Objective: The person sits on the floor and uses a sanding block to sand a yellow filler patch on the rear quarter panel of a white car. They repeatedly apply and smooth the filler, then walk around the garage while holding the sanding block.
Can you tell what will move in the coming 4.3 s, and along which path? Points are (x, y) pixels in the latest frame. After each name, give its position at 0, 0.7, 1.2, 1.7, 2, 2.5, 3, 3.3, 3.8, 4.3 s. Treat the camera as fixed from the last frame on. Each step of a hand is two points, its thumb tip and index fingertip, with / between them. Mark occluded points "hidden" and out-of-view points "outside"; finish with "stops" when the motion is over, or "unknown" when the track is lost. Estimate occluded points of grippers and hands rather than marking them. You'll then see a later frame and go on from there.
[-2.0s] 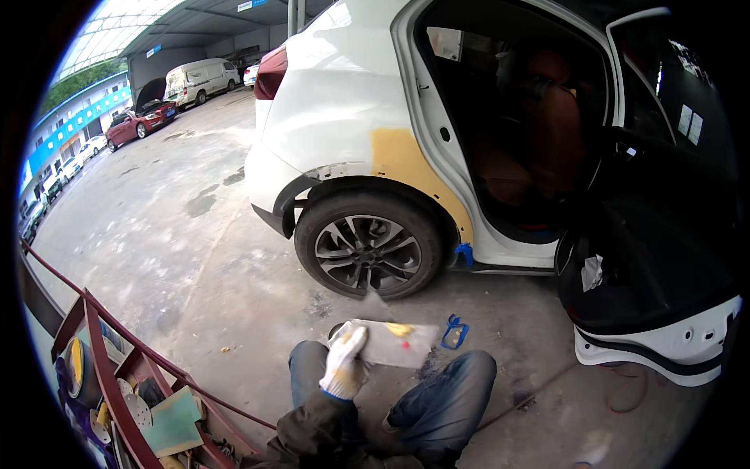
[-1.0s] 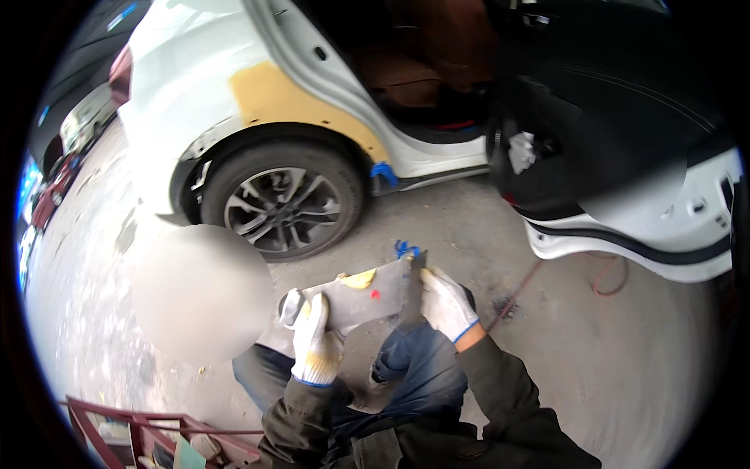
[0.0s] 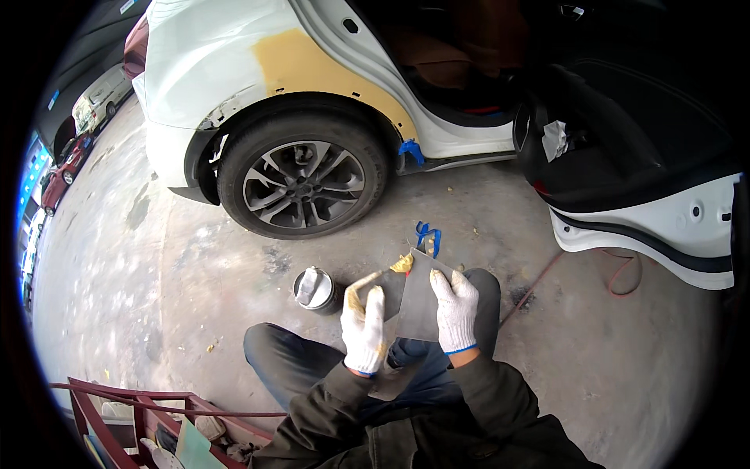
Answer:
metal putty scraper used as a palette: (377, 277) (384, 279) (371, 297) (334, 280) (330, 274) (319, 271) (342, 291) (329, 288) (320, 293) (320, 286)
metal putty spreader blade: (423, 295) (419, 286) (431, 241) (380, 248) (349, 264) (351, 257) (372, 259) (375, 259) (358, 267) (368, 258)
left hand: (376, 291)/(374, 278) (392, 301)/(385, 282) (350, 292)/(352, 284) (305, 267)/(309, 267) (307, 264)/(309, 264) (297, 268)/(297, 264) (310, 279)/(314, 274) (301, 278)/(308, 276) (291, 284)/(300, 288) (291, 284)/(296, 279)
right hand: (436, 274)/(433, 282) (430, 271)/(420, 268) (452, 236)/(441, 228) (391, 271)/(372, 256) (365, 294)/(346, 281) (363, 291)/(348, 277) (382, 272)/(366, 260) (372, 292)/(352, 281) (355, 301)/(339, 285) (366, 281)/(348, 269)

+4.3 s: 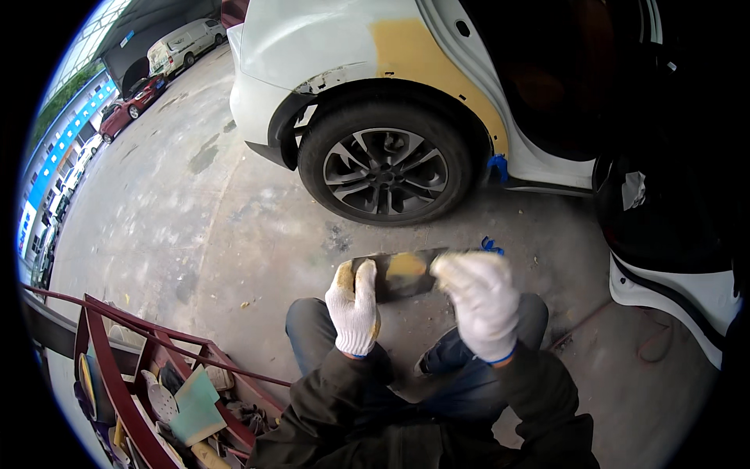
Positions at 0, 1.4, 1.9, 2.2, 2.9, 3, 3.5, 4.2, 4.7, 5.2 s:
metal putty scraper used as a palette: (397, 276) (415, 298) (399, 274) (399, 275) (420, 293) (415, 291) (393, 281) (398, 265) (405, 287) (393, 276)
metal putty spreader blade: (459, 260) (460, 271) (445, 287) (435, 286) (448, 273) (449, 276) (444, 267) (455, 261) (448, 277) (446, 260)
left hand: (369, 266)/(374, 262) (384, 274)/(386, 267) (368, 264)/(374, 263) (369, 268)/(374, 265) (394, 274)/(394, 271) (384, 272)/(386, 267) (373, 264)/(374, 262) (365, 260)/(366, 255) (375, 263)/(374, 259) (374, 260)/(377, 260)
right hand: (449, 282)/(441, 266) (466, 271)/(452, 257) (421, 321)/(406, 306) (421, 310)/(409, 297) (456, 289)/(447, 269) (455, 291)/(444, 272) (431, 300)/(422, 284) (442, 284)/(435, 269) (451, 283)/(440, 268) (434, 297)/(425, 278)

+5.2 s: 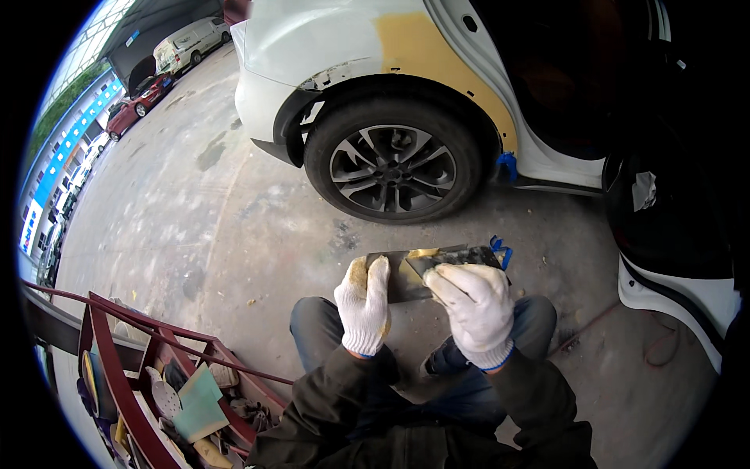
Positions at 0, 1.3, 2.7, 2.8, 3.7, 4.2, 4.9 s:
metal putty scraper used as a palette: (398, 277) (409, 282) (407, 289) (401, 283) (387, 277) (379, 273) (370, 266)
metal putty spreader blade: (452, 261) (469, 255) (450, 271) (442, 263) (422, 244) (410, 233) (431, 261)
left hand: (379, 261)/(381, 260) (382, 269)/(384, 264) (374, 266)/(377, 263) (368, 267)/(370, 263) (350, 247)/(349, 245) (350, 263)/(349, 259) (340, 264)/(346, 264)
right hand: (440, 300)/(431, 280) (451, 288)/(442, 269) (454, 280)/(443, 264) (453, 276)/(445, 260) (371, 280)/(365, 271) (427, 243)/(422, 225) (439, 232)/(432, 230)

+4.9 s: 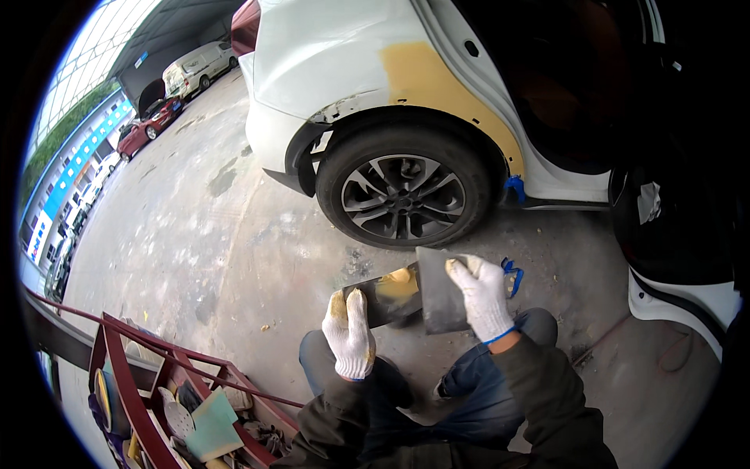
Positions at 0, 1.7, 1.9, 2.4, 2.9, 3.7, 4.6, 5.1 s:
metal putty scraper used as a palette: (384, 297) (396, 305) (397, 299) (408, 320) (397, 302) (436, 340) (407, 299) (374, 234)
metal putty spreader blade: (443, 290) (442, 282) (439, 298) (441, 301) (441, 305) (488, 339) (439, 304) (406, 221)
left hand: (355, 295)/(361, 296) (370, 292)/(374, 292) (364, 295)/(372, 300) (373, 302)/(377, 301) (366, 293)/(372, 294) (401, 319)/(405, 311) (405, 316)/(404, 307) (347, 221)/(350, 223)
right hand: (450, 261)/(443, 259) (426, 332)/(410, 316) (421, 334)/(405, 321) (452, 309)/(438, 295) (426, 335)/(415, 321) (491, 349)/(477, 325) (446, 279)/(437, 273) (409, 228)/(403, 219)

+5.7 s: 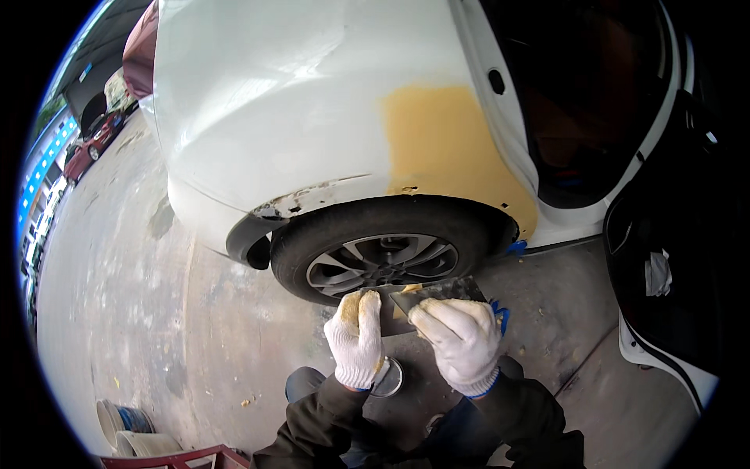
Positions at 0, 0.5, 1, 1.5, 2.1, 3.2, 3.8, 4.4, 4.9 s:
metal putty scraper used as a palette: (393, 311) (409, 292) (402, 292) (351, 324) (348, 342) (353, 340) (362, 329) (349, 315) (340, 314)
metal putty spreader blade: (439, 297) (466, 300) (473, 281) (484, 235) (436, 138) (444, 132) (400, 293) (464, 99) (435, 198)
left hand: (370, 297)/(372, 294) (385, 284)/(384, 279) (376, 272)/(381, 274) (310, 309)/(320, 312) (310, 327)/(317, 335) (316, 325)/(322, 334) (322, 312)/(328, 312) (300, 297)/(309, 301) (296, 297)/(305, 301)
right hand: (418, 341)/(408, 324) (455, 325)/(455, 307) (453, 322)/(442, 302) (497, 234)/(492, 209) (424, 153)/(411, 126) (433, 160)/(418, 135) (412, 301)/(402, 278) (449, 124)/(433, 100) (410, 223)/(405, 201)

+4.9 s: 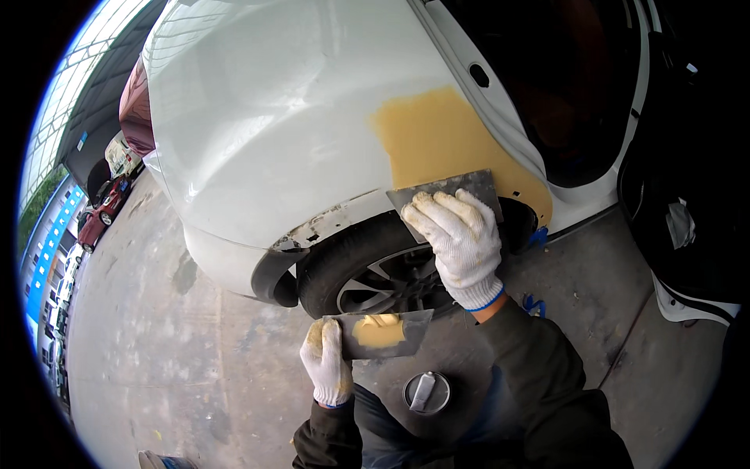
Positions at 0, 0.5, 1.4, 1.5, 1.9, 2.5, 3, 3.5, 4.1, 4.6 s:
metal putty scraper used as a palette: (375, 334) (400, 326) (349, 222) (350, 225) (352, 225) (353, 225) (349, 227) (344, 224) (343, 240) (339, 233)
metal putty spreader blade: (445, 199) (457, 307) (474, 132) (463, 126) (465, 118) (474, 111) (481, 138) (476, 206) (468, 184) (445, 157)
left hand: (328, 324)/(338, 327) (358, 303)/(363, 300) (299, 198)/(312, 207) (301, 201)/(313, 210) (305, 199)/(311, 215) (306, 199)/(315, 209) (298, 203)/(308, 204) (294, 204)/(301, 201) (295, 218)/(307, 226) (290, 213)/(301, 218)
right hand: (426, 229)/(417, 208) (465, 314)/(448, 297) (481, 157)/(486, 122) (465, 152)/(468, 120) (473, 151)/(472, 116) (467, 140)/(448, 127) (472, 169)/(454, 157) (455, 232)/(448, 216) (481, 202)/(464, 180) (434, 190)/(418, 169)

